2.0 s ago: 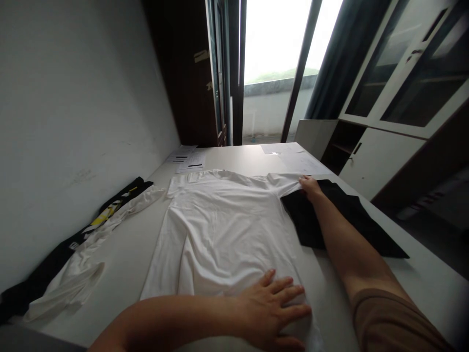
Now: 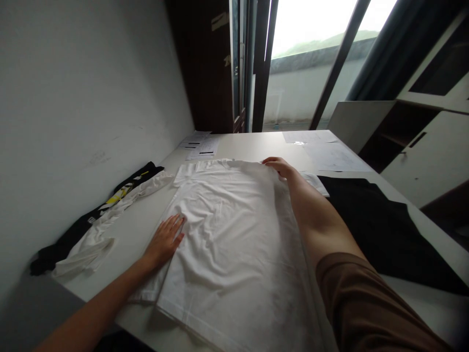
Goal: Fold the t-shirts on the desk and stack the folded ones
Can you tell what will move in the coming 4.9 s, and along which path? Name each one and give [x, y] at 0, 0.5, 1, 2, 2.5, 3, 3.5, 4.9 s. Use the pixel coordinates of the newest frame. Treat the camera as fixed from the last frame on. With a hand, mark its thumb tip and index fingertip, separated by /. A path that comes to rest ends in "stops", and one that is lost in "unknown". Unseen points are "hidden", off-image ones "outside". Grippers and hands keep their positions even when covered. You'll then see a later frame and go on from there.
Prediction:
white t-shirt: [231, 235] [230, 233] [226, 236] [232, 227] [224, 227] [227, 228] [227, 225] [227, 222]
left hand: [182, 234]/[184, 219] [181, 235]/[183, 221] [171, 232]/[172, 219] [204, 255]/[215, 238] outside/[308, 350] outside/[320, 349] outside outside
right hand: [263, 166]/[262, 165] [272, 162]/[271, 159] [263, 174]/[265, 172] [319, 180]/[317, 175] [319, 186]/[318, 182] [318, 195]/[314, 188] [315, 194]/[312, 189] [309, 195]/[306, 194]

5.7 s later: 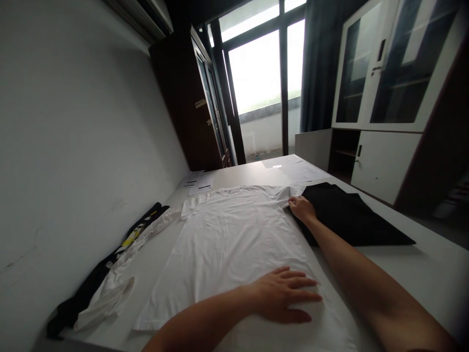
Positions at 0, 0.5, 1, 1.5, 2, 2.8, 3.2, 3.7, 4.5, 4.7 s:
white t-shirt: [236, 244] [235, 243] [236, 242] [237, 245] [240, 246] [233, 247] [227, 248] [219, 246] [216, 250] [215, 249]
left hand: [315, 325]/[325, 301] [307, 308]/[310, 302] [329, 341]/[344, 318] [334, 333]/[336, 329] [309, 304]/[322, 310] [276, 312]/[282, 317] [242, 305]/[247, 270] [256, 308]/[260, 281] [224, 298]/[225, 278] [222, 301]/[225, 278]
right hand: [290, 202]/[289, 202] [290, 202]/[289, 202] [291, 201]/[290, 200] [289, 195]/[290, 194] [295, 190]/[294, 186] [265, 179]/[267, 173] [240, 186]/[245, 179] [226, 186]/[230, 181] [205, 206]/[206, 203] [211, 206]/[211, 206]

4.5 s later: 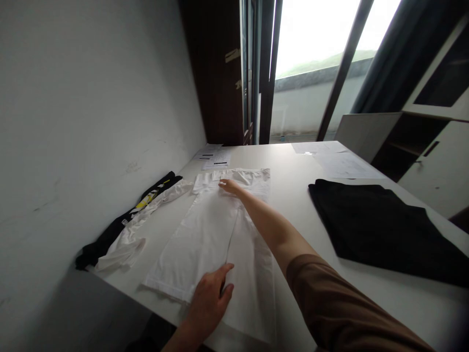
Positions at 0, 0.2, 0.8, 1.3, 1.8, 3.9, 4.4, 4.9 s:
white t-shirt: [226, 232] [224, 231] [226, 233] [227, 236] [221, 238] [228, 237] [230, 233] [238, 231]
left hand: [229, 284]/[232, 265] [227, 286]/[232, 264] [200, 259]/[205, 254] [180, 235]/[178, 225] [171, 250]/[177, 241] [212, 292]/[223, 283] [224, 306]/[239, 302] [227, 296]/[242, 288]
right hand: [219, 184]/[220, 180] [225, 185]/[225, 184] [236, 187]/[237, 184] [233, 189]/[233, 189] [196, 194]/[199, 189] [234, 157]/[230, 160] unknown

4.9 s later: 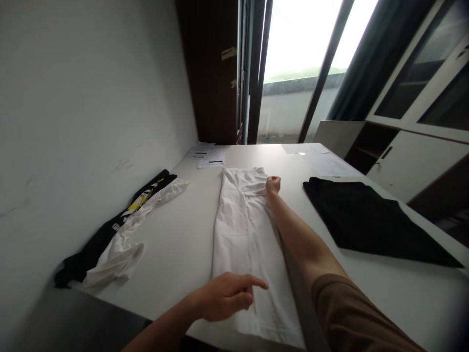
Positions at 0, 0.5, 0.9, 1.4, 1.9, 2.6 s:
left hand: [257, 300]/[267, 289] [253, 327]/[263, 326] [252, 339]/[245, 325] [263, 327]/[258, 326] [239, 236]/[242, 228] [215, 264]/[229, 244]
right hand: [270, 177]/[269, 176] [239, 208]/[235, 202] [226, 224]/[219, 214] [224, 228]/[214, 219] [258, 247]/[246, 238] [281, 290]/[261, 263]

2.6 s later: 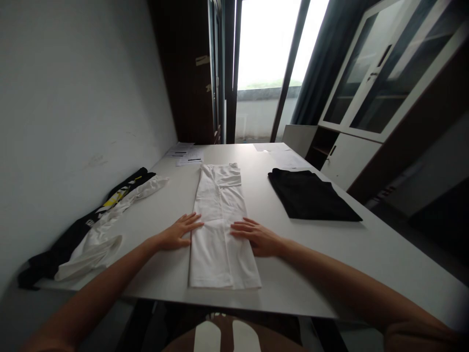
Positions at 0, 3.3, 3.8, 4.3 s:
white t-shirt: [221, 214] [226, 228] [226, 210] [226, 208]
left hand: [193, 243]/[205, 225] [193, 195]/[205, 198] [203, 175]/[211, 178] [210, 180]/[210, 181]
right hand: [246, 252]/[230, 234] [252, 196]/[244, 200] [245, 170]/[239, 177] [241, 180]/[241, 184]

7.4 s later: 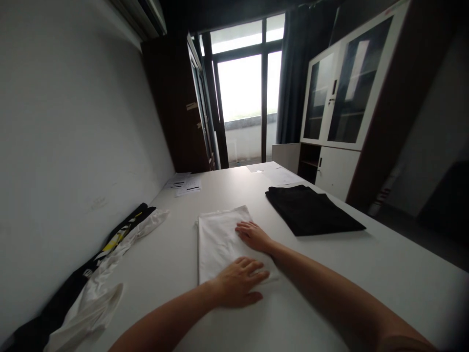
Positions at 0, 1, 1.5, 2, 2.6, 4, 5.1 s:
left hand: [264, 299]/[269, 274] [276, 286]/[274, 282] [282, 296]/[284, 289] [281, 307]/[286, 276] [219, 280]/[227, 263] [216, 244]/[217, 245] [201, 224]/[198, 218]
right hand: [239, 234]/[234, 230] [248, 234]/[242, 230] [246, 232]/[241, 229] [247, 233]/[242, 229] [248, 234]/[242, 230] [233, 228]/[230, 221] [237, 222]/[237, 215]

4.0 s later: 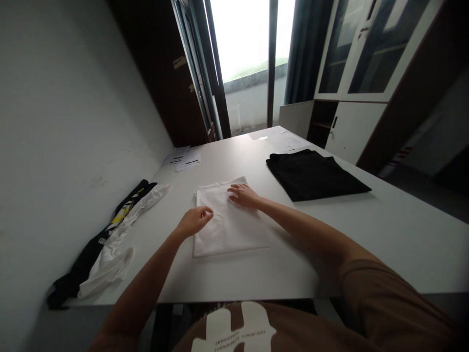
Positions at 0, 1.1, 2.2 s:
left hand: [212, 214]/[213, 214] [200, 197]/[197, 192] [209, 198]/[207, 191]
right hand: [230, 198]/[228, 192] [235, 193]/[236, 186] [231, 197]/[229, 189]

